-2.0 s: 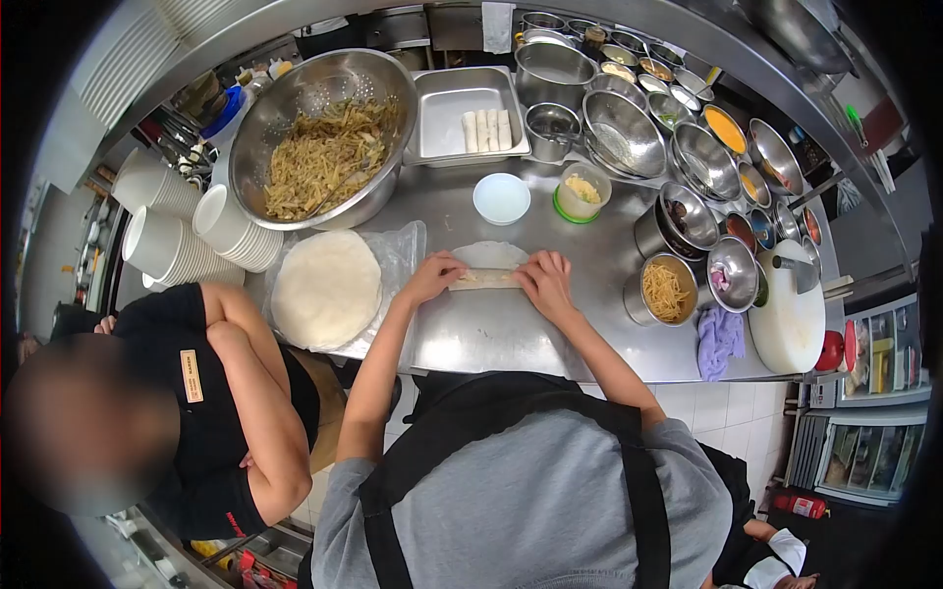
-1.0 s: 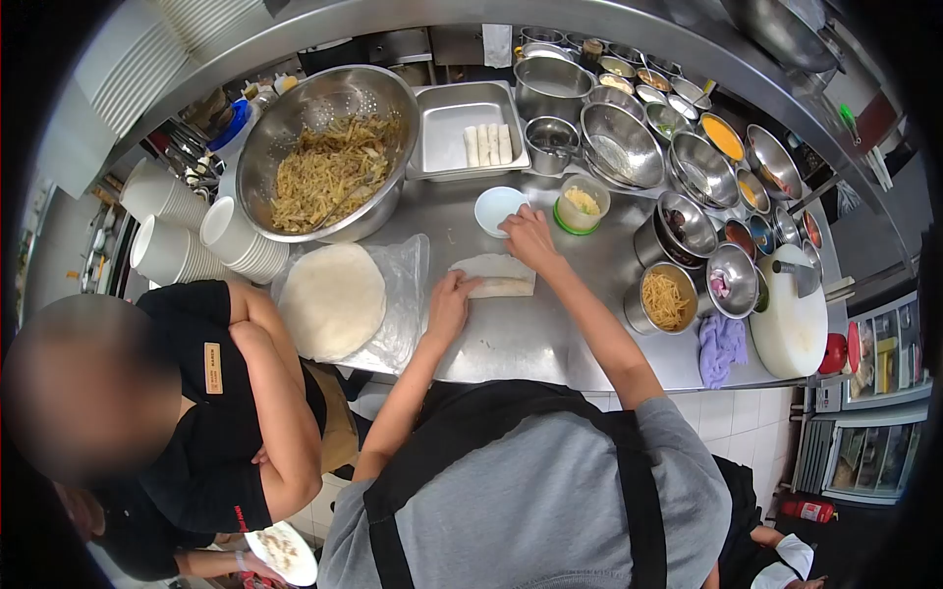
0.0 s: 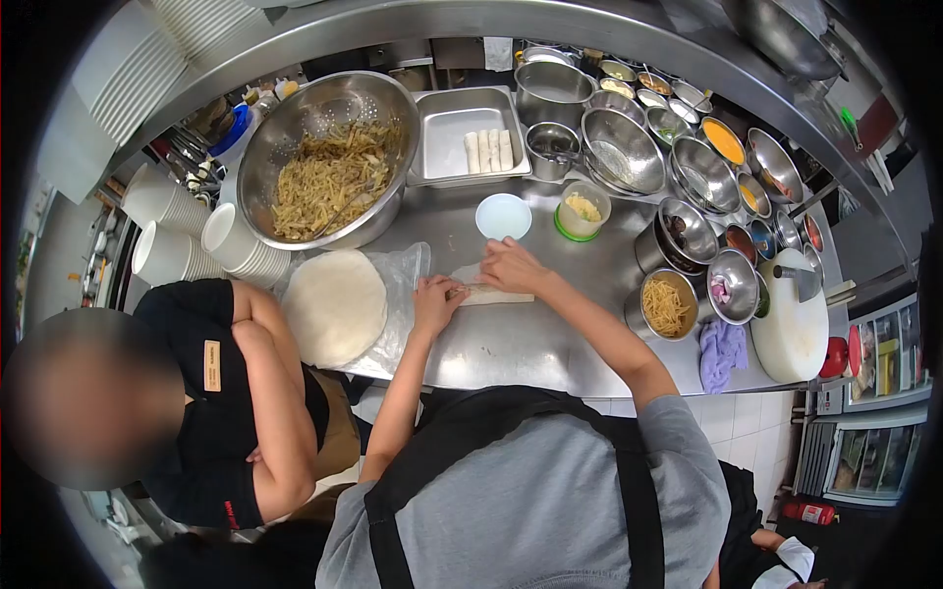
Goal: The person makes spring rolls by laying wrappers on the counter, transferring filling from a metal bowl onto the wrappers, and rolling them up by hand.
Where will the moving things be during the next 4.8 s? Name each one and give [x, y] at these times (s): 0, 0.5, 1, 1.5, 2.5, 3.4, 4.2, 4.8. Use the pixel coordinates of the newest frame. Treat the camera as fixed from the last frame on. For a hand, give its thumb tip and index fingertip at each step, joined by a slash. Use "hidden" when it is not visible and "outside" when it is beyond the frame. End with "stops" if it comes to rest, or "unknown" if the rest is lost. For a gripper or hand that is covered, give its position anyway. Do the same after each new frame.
left hand: [466, 296]/[460, 290] [466, 295]/[459, 288] [466, 295]/[459, 288] [465, 294]/[459, 288] [467, 289]/[463, 276] [457, 297]/[459, 283] [455, 280]/[439, 269] [465, 286]/[444, 265]
right hand: [483, 282]/[485, 271] [496, 252]/[494, 240] [499, 289]/[504, 278] [510, 247]/[511, 239] [526, 301]/[526, 291] [526, 294]/[526, 283] [529, 296]/[529, 285] [531, 290]/[536, 275]

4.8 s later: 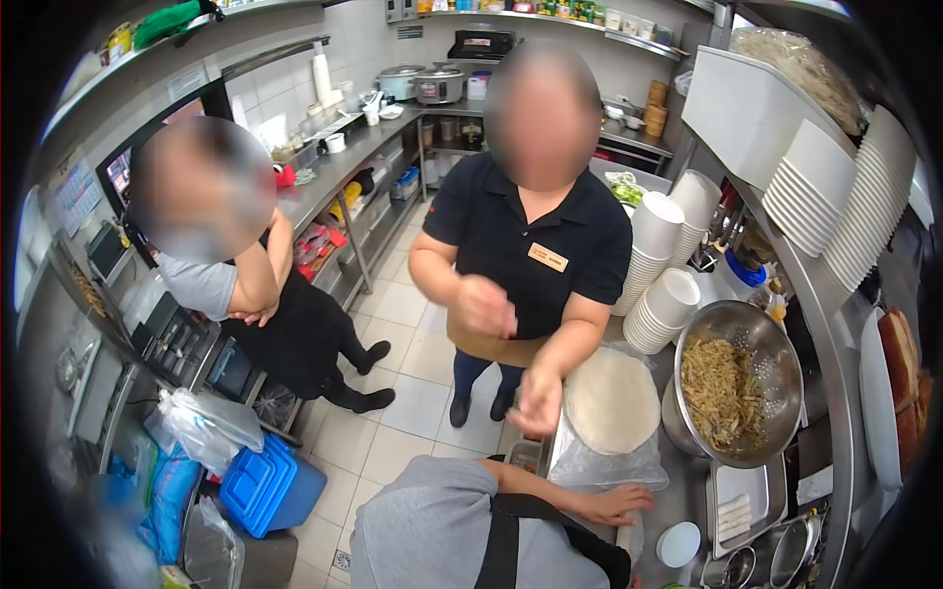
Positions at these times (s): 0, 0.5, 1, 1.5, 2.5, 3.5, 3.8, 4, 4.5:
left hand: [633, 525]/[652, 506] [617, 527]/[633, 524] [621, 528]/[636, 528] [626, 524]/[636, 526] [633, 524]/[637, 523] [637, 516]/[641, 508] [642, 527]/[650, 538] stops
right hand: [614, 574]/[625, 577] [613, 573]/[625, 573] [614, 572]/[626, 572] [614, 572]/[626, 571] [629, 570]/[633, 570] [632, 559]/[638, 556] [635, 558]/[640, 554] [629, 559]/[645, 555] [631, 561]/[650, 553]

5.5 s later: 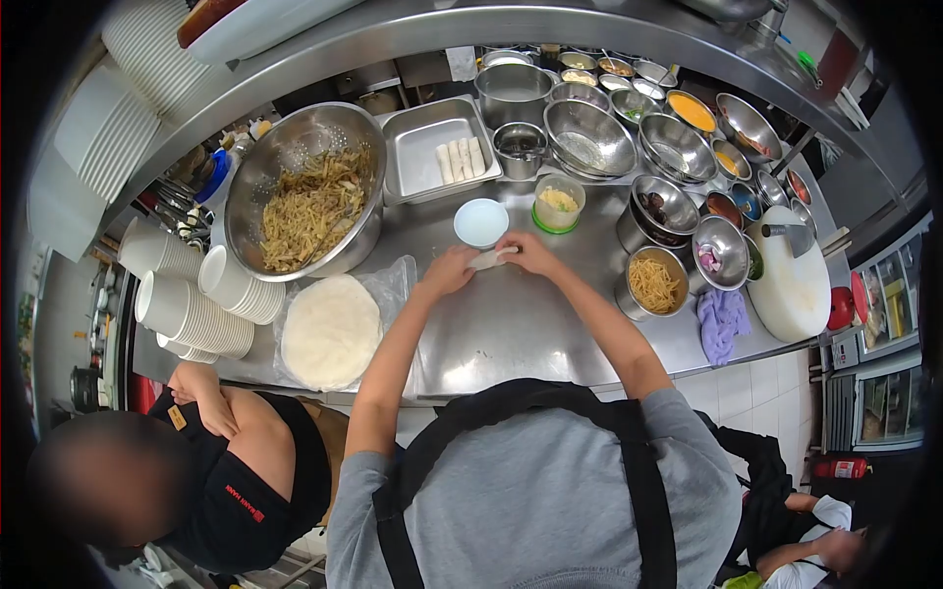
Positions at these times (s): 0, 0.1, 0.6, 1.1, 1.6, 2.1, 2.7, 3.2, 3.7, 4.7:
spring roll: [488, 259] [489, 262] [477, 286] [444, 278] [443, 266] [424, 187] hidden hidden [403, 173] [403, 173]
left hand: [471, 271]/[479, 253] [472, 272]/[479, 258] [474, 294]/[484, 281] [445, 267]/[452, 269] [450, 257]/[450, 255] [421, 166]/[424, 167] [405, 158]/[399, 159] [414, 173]/[405, 168] [454, 237]/[453, 218] [372, 339]/[363, 334]
right hand: [500, 260]/[499, 250] [499, 258]/[497, 250] [501, 249]/[497, 241] [460, 322]/[464, 287] [457, 318]/[461, 272] [555, 309]/[575, 273] [580, 311]/[602, 285] [585, 312]/[602, 288] [557, 314]/[571, 282] [456, 333]/[442, 309]

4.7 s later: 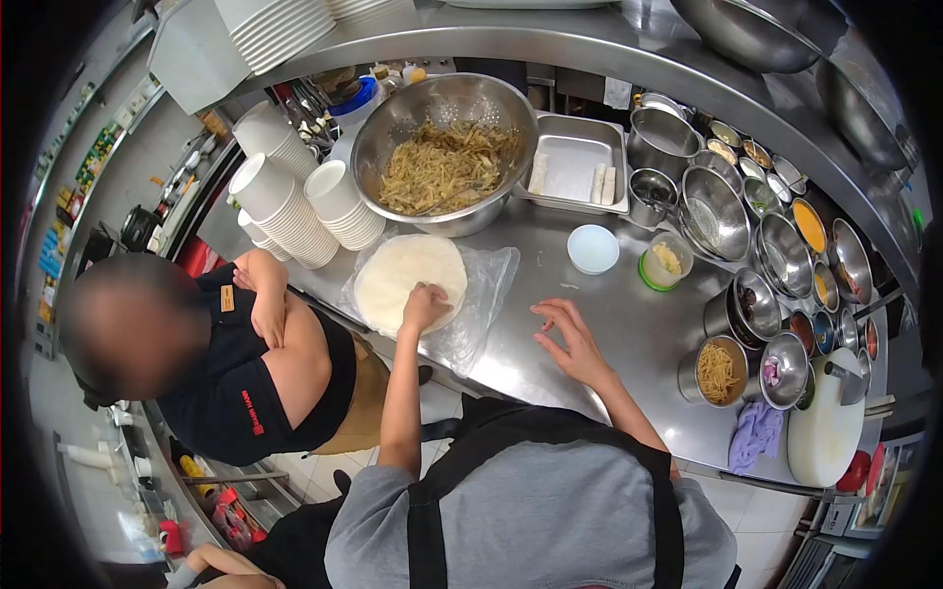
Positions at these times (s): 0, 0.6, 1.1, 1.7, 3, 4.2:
thin round spring roll wrapper: [408, 283] [408, 283] [412, 281] [412, 285] [417, 281] [498, 276]
left hand: [449, 308]/[442, 300] [441, 291]/[439, 288] [418, 315]/[415, 310] [411, 324]/[406, 315] [395, 286]/[405, 278] [479, 262]/[501, 235]
right hand: [538, 338]/[537, 311] [493, 337]/[485, 322] [459, 321]/[454, 316] [458, 321]/[449, 313] [448, 317]/[445, 302] [538, 314]/[539, 296]

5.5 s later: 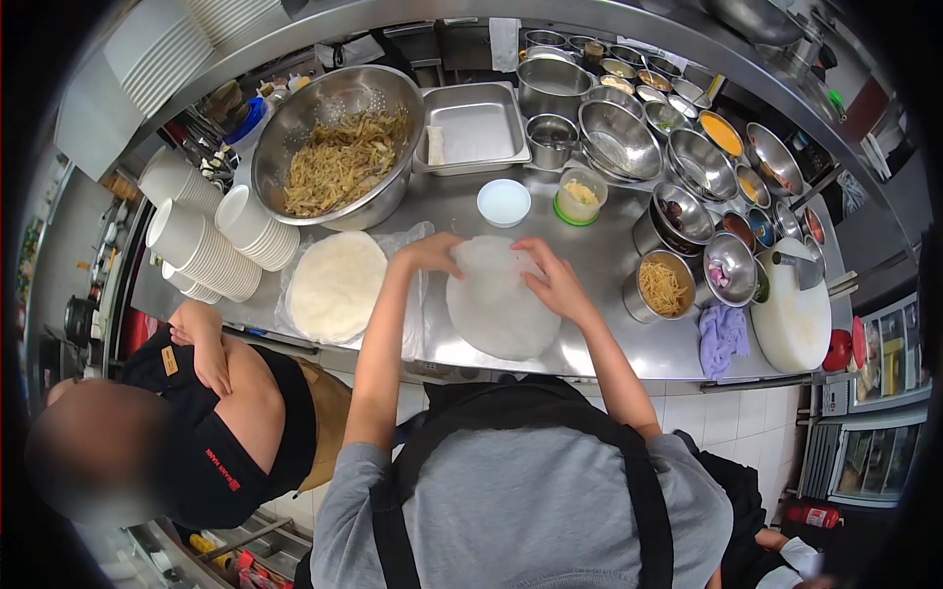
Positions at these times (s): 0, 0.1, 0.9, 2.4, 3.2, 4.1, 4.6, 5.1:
left hand: [457, 277]/[469, 253] [444, 284]/[449, 272] [450, 261]/[451, 257] [322, 184]/[293, 172] [307, 202]/[273, 195] [316, 211]/[291, 221] [352, 178]/[339, 175] [327, 141]/[321, 142]
right hand: [527, 275]/[518, 247] [545, 286]/[539, 250] [546, 259]/[543, 228] [388, 126]/[394, 123] [380, 108]/[382, 108] [388, 133]/[388, 132] [392, 135]/[395, 125] [390, 111]/[392, 103]

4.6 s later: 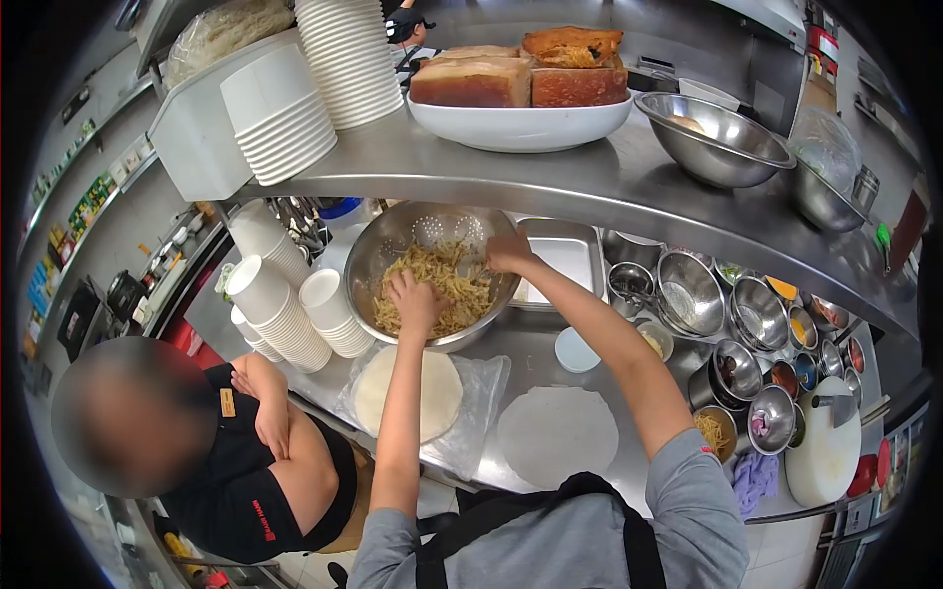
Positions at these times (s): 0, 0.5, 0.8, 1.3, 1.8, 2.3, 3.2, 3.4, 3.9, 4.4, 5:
metal spoon: [474, 267] [478, 254] [480, 267] [483, 267] [563, 350] [569, 416] [568, 426] [582, 407] [488, 266] [486, 279] [491, 272]
portion of shredded vegetable filling: hidden hidden [452, 283] [455, 280] [541, 373] [558, 444] [549, 452] stops
left hand: [447, 303]/[435, 297] [430, 263]/[424, 261] [430, 279]/[425, 275] [434, 274]/[428, 267] [530, 378]/[519, 374] [544, 442]/[558, 424] [527, 439]/[529, 431] [520, 432]/[522, 424] [459, 298]/[456, 289] [458, 294]/[450, 286] [454, 284]/[446, 270]
right hand: [490, 269]/[494, 258] [492, 246]/[494, 237] [491, 265]/[495, 260] [497, 266]/[501, 263] [584, 342]/[582, 341] [574, 401]/[577, 396] [589, 409]/[592, 407] [612, 393]/[615, 390] [501, 243]/[505, 241] [501, 261]/[503, 262] [509, 272]/[513, 260]

